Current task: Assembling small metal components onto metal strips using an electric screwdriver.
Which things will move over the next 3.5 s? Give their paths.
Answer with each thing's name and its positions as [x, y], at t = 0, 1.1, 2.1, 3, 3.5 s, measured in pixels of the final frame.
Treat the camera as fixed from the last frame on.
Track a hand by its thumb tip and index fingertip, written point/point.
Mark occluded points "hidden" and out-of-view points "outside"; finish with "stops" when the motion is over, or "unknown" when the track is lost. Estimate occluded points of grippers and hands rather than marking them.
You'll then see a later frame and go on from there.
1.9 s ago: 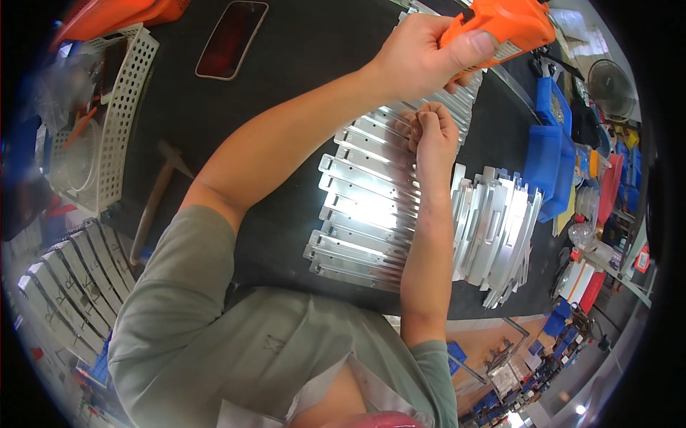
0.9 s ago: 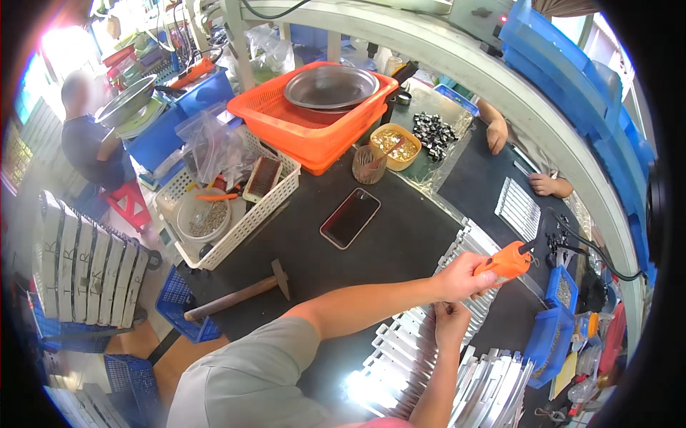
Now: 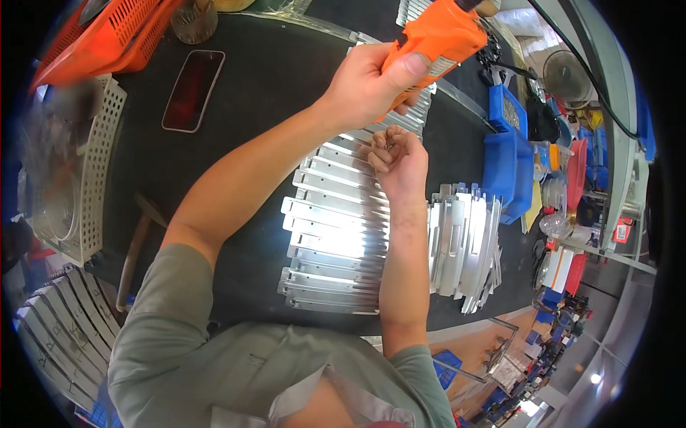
orange electric screwdriver: [431, 48] [421, 56] [431, 58] [398, 87] [391, 78]
left hand: [417, 55]/[426, 77] [419, 59]/[421, 80] [435, 25]/[437, 52] [434, 35]/[427, 68] [429, 15]/[428, 48]
right hand: [396, 128]/[391, 130] [359, 133]/[355, 126] [384, 113]/[377, 115] [355, 119]/[354, 110] [359, 113]/[359, 109]

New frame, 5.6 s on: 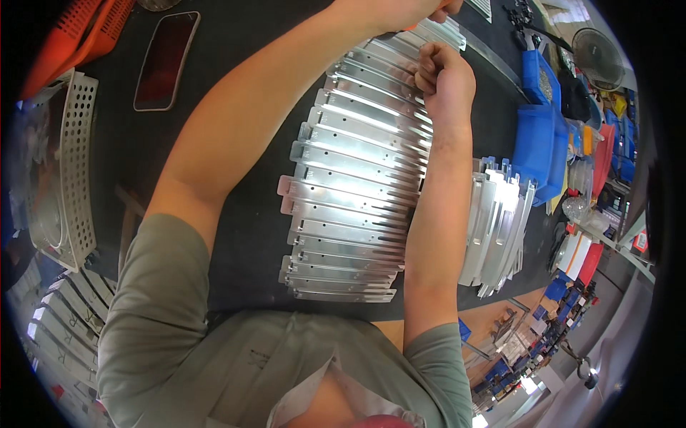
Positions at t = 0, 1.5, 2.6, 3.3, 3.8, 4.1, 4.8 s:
orange electric screwdriver: [420, 20] outside outside outside outside outside outside
right hand: [432, 48]/[421, 50] [391, 39]/[390, 44] [372, 38]/[372, 33] [407, 28]/[398, 33] [417, 30]/[411, 35] [445, 28]/[444, 32] [382, 22]/[381, 23]

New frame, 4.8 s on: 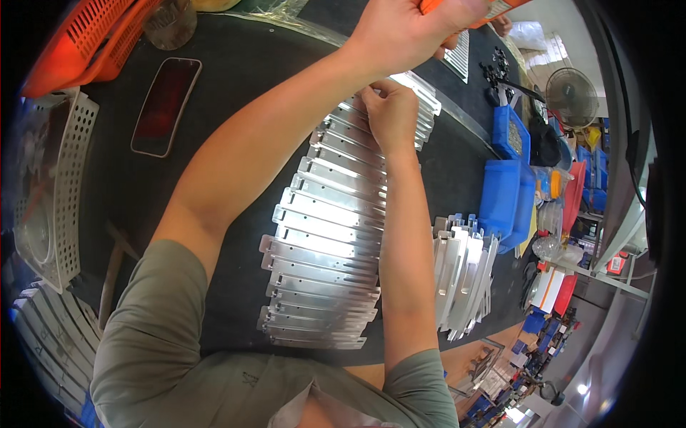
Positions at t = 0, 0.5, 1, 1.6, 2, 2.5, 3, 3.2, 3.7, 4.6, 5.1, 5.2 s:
orange electric screwdriver: [461, 11] [437, 11] [449, 25] [450, 29] [437, 22] [437, 30] [437, 29] [426, 40] [432, 27] outside [373, 87] [383, 85]
left hand: outside/[469, 21] [454, 3]/[448, 25] [460, 16]/[447, 36] [469, 4]/[457, 27] outside/[452, 14] outside/[451, 22] outside/[449, 22] outside/[461, 20] outside [495, 22]/[436, 36] [408, 67]/[379, 119] [412, 65]/[387, 106]
right hand: [364, 88]/[363, 88] [407, 79]/[404, 88] [374, 90]/[372, 85] [364, 82]/[366, 79] [410, 67]/[405, 71] [416, 52]/[409, 72] [370, 74]/[372, 72] [365, 70]/[366, 66] [405, 52]/[390, 54] [368, 44]/[372, 28] [455, 195]/[451, 205] [444, 152]/[432, 192]

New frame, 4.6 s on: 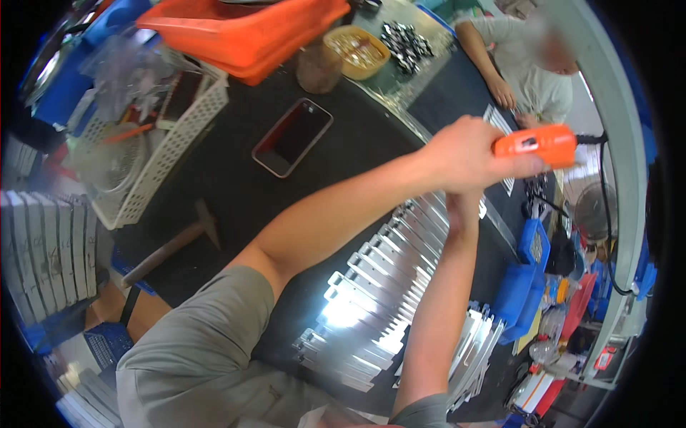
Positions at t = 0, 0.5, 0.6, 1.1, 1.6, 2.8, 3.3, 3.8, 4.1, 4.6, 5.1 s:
orange electric screwdriver: [520, 148] [462, 198] [467, 198] [535, 203] hidden [513, 136] [509, 140] [506, 147] [504, 150] [504, 155] [503, 145]
left hand: [540, 176]/[505, 171] [488, 194]/[455, 218] [489, 193]/[462, 211] [500, 221]/[499, 220] [488, 220]/[476, 224] [520, 136]/[511, 145] [515, 130]/[504, 146] [517, 128]/[507, 145] [520, 132]/[506, 149] [527, 130]/[515, 148] [529, 123]/[515, 138]
right hand: [455, 157]/[460, 143] [489, 276]/[486, 281] [498, 243]/[490, 259] outside outside [438, 180]/[456, 161] [437, 179]/[456, 160] [436, 180]/[456, 161] [438, 177]/[452, 161] [448, 166]/[448, 161] [455, 159]/[455, 157]

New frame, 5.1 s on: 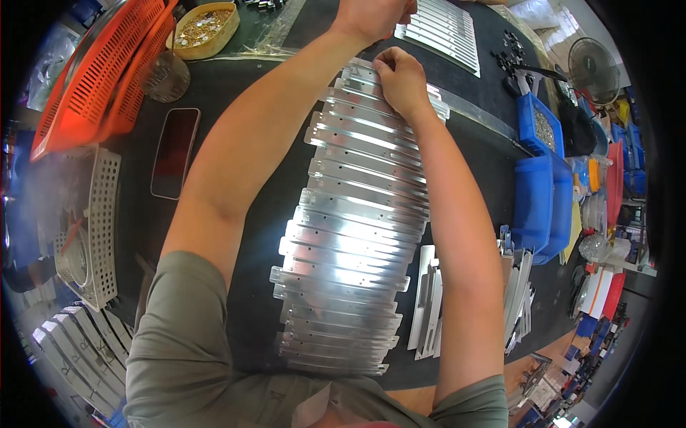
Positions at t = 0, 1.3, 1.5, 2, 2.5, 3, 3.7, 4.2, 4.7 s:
orange electric screwdriver: [405, 13] [389, 27] [392, 25] [463, 47] [453, 300] outside outside outside outside
left hand: outside outside outside outside/[481, 37] [494, 291]/[506, 246] outside/[403, 425] outside outside outside/[371, 415]
right hand: [376, 64]/[378, 63] [374, 65]/[377, 64] [375, 64]/[379, 63] [431, 104]/[420, 103] [418, 285]/[392, 294] [357, 375]/[356, 369] [342, 363]/[345, 358] [340, 363]/[341, 361] [367, 371]/[364, 371]

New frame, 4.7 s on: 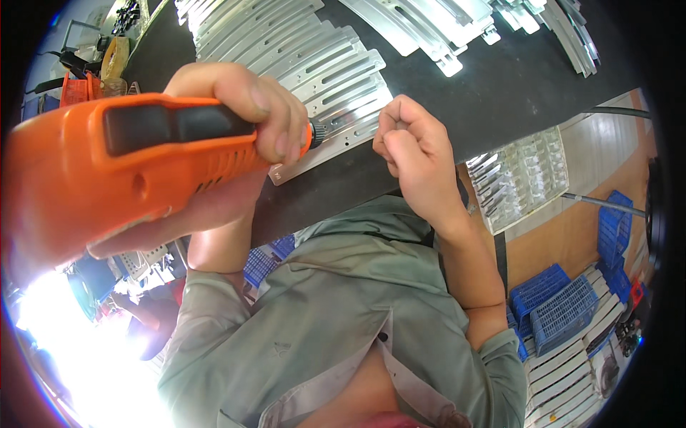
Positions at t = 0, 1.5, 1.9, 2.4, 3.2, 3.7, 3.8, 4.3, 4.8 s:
orange electric screwdriver: [145, 166] [139, 114] [139, 114] [147, 78] [173, 60] [151, 57] [162, 51] [168, 48] [170, 49]
handful of small screws: hidden hidden hidden [379, 101] [375, 85] [372, 76] [375, 74] [372, 83] hidden
left hand: [156, 154]/[252, 102] [97, 247]/[227, 74] [98, 244]/[239, 70] [51, 148]/[188, 18] [92, 84]/[279, 22] [62, 144]/outside [69, 140]/[205, 1] [79, 168]/[236, 19] [41, 128]/outside
right hand: [387, 134]/[384, 138] [374, 107]/[365, 111] [335, 119]/[337, 118] [342, 98]/[343, 100] [320, 94]/[329, 92] [357, 55]/[353, 64] [371, 53]/[367, 59] [344, 82]/[335, 84] [307, 83]/[314, 83]

